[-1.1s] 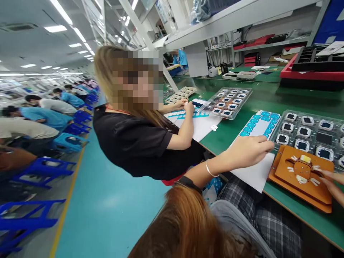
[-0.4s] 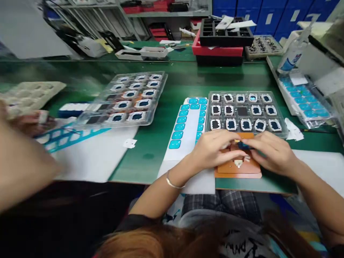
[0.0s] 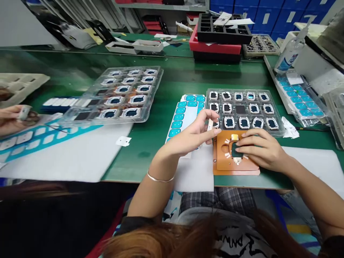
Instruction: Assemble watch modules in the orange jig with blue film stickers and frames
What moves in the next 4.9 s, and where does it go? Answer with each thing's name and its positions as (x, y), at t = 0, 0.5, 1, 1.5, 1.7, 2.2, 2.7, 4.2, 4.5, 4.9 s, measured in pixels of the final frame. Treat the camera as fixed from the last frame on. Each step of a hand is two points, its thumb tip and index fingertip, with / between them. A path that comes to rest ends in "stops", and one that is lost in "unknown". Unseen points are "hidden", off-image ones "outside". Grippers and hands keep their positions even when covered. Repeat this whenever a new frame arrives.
white watch frame: (210, 125) (224, 136) (240, 136) (246, 137) (246, 137) (245, 137) (236, 147) (252, 152) (252, 152) (257, 119)
white sheet of blue film stickers: (182, 120) (182, 120) (182, 120) (182, 120) (182, 120) (182, 120) (182, 120) (182, 120) (182, 120) (183, 131)
blue film sticker: (236, 150) (236, 150) (236, 149) (237, 150) (237, 151) (236, 149) (236, 149) (252, 153) (252, 153) (256, 118)
left hand: (219, 130)/(218, 122) (232, 146)/(241, 127) (247, 161)/(244, 125) (241, 169)/(236, 153) (239, 166)/(234, 153) (239, 156)/(231, 132) (240, 163)/(234, 139) (247, 162)/(251, 141) (248, 162)/(253, 142) (182, 112)/(178, 109)
right hand: (245, 151)/(236, 153) (247, 149)/(235, 148) (245, 148)/(242, 141) (249, 146)/(245, 135) (246, 146)/(250, 137) (249, 145)/(247, 142) (243, 155)/(239, 153) (253, 170)/(253, 143) (252, 168)/(252, 142) (256, 125)/(258, 111)

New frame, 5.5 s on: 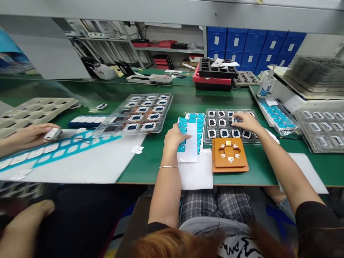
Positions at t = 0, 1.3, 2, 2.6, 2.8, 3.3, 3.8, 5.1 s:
white watch frame: (212, 133) (212, 133) (212, 133) (212, 133) (212, 133) (212, 133) (212, 133) (229, 125)
white sheet of blue film stickers: (188, 140) (198, 107) (221, 129) (204, 128) (196, 133) (186, 129) (184, 132) (184, 132)
blue film sticker: hidden hidden (223, 137) (224, 145) (232, 150) (231, 152) stops
left hand: (192, 136)/(182, 124) (213, 127)/(204, 109) (219, 135)/(218, 121) (203, 125)/(197, 117) (194, 130)/(188, 119) (197, 131)/(198, 126) (212, 139)/(211, 139) (224, 135)/(226, 132)
right hand: (233, 123)/(232, 116) (234, 120)/(230, 121) (219, 138)/(224, 133) (227, 141)/(226, 145) (232, 143)/(232, 149) (235, 151)/(233, 155) (236, 150)/(231, 155) unknown

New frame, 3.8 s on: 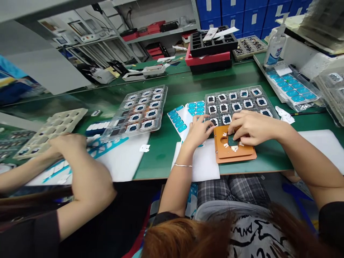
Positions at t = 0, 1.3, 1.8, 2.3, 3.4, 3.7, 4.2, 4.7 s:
white watch frame: (214, 122) (229, 110) (233, 121) (238, 134) (232, 139) (232, 139) (232, 139) (239, 136)
left hand: (213, 127)/(213, 128) (226, 122)/(228, 118) (231, 139)/(235, 137) (236, 151)/(233, 145) (235, 148)/(228, 131) (233, 146)/(230, 132) (235, 147)/(229, 135) (238, 151)/(241, 122)

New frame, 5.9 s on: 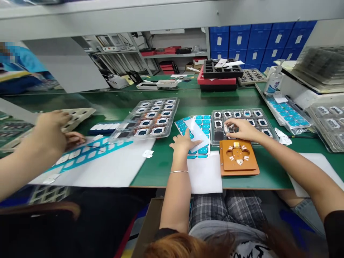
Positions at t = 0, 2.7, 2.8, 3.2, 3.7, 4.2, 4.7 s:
white watch frame: (228, 129) (219, 134) stops
white watch frame: (229, 124) (229, 124) (229, 124) (229, 124) (229, 124) (228, 124) (248, 147)
white sheet of blue film stickers: (191, 133) (200, 134) stops
right hand: (227, 135)/(224, 126) (240, 152)/(236, 155) (240, 154)/(237, 156) (245, 153)/(240, 158) (240, 129)/(233, 128) (231, 127)/(229, 125) (247, 155)/(249, 154)

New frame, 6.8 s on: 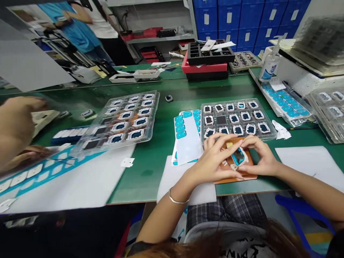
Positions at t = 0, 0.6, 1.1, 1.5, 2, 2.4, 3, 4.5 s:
white watch frame: (239, 157) (257, 142) (232, 120) hidden hidden hidden hidden (221, 119)
white sheet of blue film stickers: (187, 138) (188, 134) (189, 135) (192, 124) (213, 114) (215, 116) (206, 114) (189, 133)
blue film sticker: (239, 157) (256, 141) hidden hidden hidden hidden hidden hidden
blue film sticker: hidden hidden hidden hidden (209, 129) (211, 132) (209, 135) (232, 156)
left hand: (242, 179)/(245, 143) (198, 133)/(190, 127) (193, 137)/(181, 125) (195, 129)/(189, 114) (209, 135)/(212, 120) (210, 136)/(214, 122) (204, 133)/(200, 116) (187, 141)/(192, 133)
right hand: (238, 166)/(241, 149) (267, 144)/(250, 136) (229, 124)/(229, 115) (223, 119)/(219, 118) (210, 134)/(212, 127) (210, 135)/(215, 128) (210, 134)/(217, 132) (241, 137)/(232, 140)

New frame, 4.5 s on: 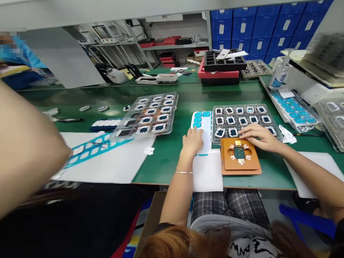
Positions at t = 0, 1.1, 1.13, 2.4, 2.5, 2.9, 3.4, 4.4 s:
white watch frame: (230, 110) (244, 141) (245, 142) (240, 151) (240, 150) (240, 150) (246, 146) (233, 108)
blue film sticker: (239, 153) (241, 153) (241, 154) (240, 151) (240, 151) (240, 151) (245, 146) hidden
left hand: (199, 138)/(204, 131) (243, 164)/(243, 159) (243, 163)/(243, 159) (241, 161)/(238, 145) (240, 161)/(237, 145) (241, 163)/(236, 148) (246, 159)/(250, 135) (206, 131)/(194, 122)
right hand: (248, 137)/(240, 139) (250, 144)/(248, 141) (250, 146)/(248, 144) (243, 156)/(243, 151) (243, 156)/(242, 151) (243, 158)/(243, 153) (247, 155)/(247, 139) (229, 111)/(230, 107)

